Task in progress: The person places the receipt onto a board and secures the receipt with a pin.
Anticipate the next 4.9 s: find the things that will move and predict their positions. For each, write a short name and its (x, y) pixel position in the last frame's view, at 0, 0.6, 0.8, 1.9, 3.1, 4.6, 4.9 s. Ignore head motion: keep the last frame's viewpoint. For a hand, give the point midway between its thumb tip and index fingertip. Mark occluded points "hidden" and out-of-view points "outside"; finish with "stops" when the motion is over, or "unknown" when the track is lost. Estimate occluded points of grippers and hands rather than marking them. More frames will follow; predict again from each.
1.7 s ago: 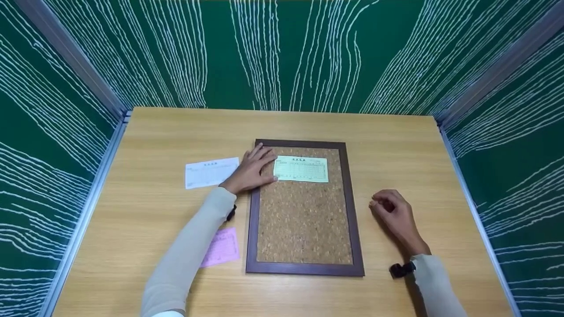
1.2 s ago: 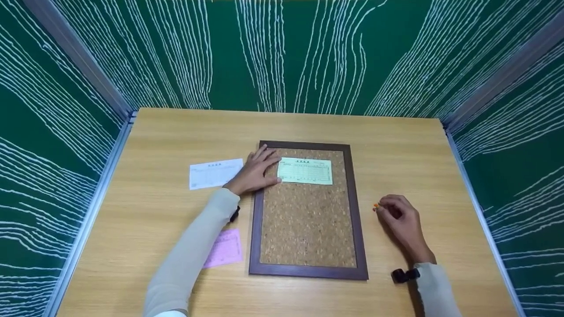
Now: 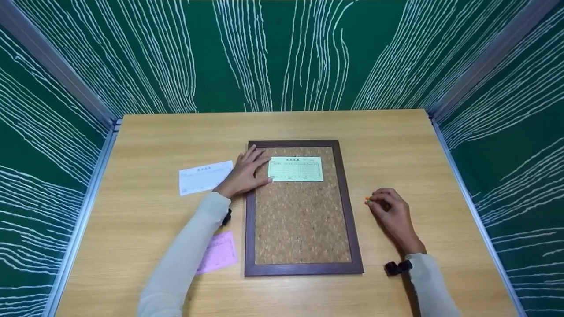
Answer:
right hand: (380, 200) (379, 200) (379, 200) (379, 194) (369, 181) (353, 176) (350, 174)

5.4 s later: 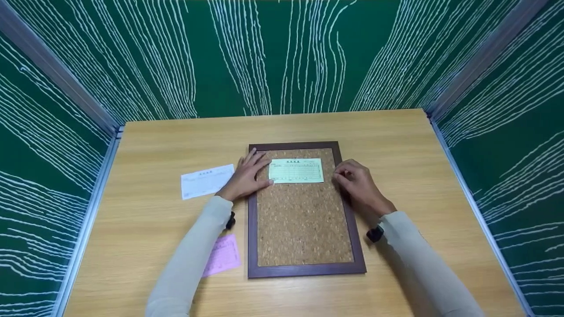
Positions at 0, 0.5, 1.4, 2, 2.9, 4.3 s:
right hand: (346, 174) (339, 174) (333, 170) (327, 167) (323, 162) (314, 160)

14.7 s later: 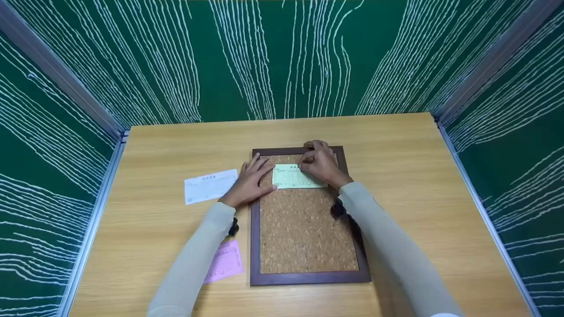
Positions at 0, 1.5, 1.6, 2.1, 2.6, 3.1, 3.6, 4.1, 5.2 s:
right hand: (310, 164) (311, 165) (311, 164) (310, 163) (310, 164) (310, 164) (311, 164) (311, 162) (329, 156)

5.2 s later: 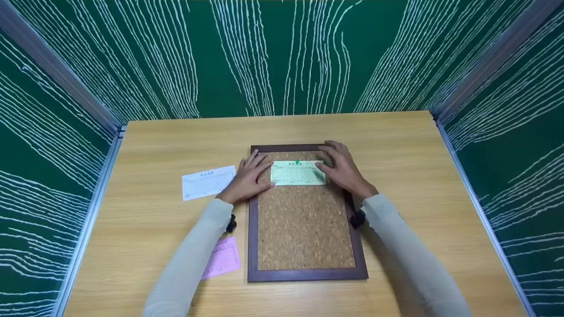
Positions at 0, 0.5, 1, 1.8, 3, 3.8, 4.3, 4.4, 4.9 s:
right hand: (328, 153) (338, 156) (344, 161) (350, 165) stops

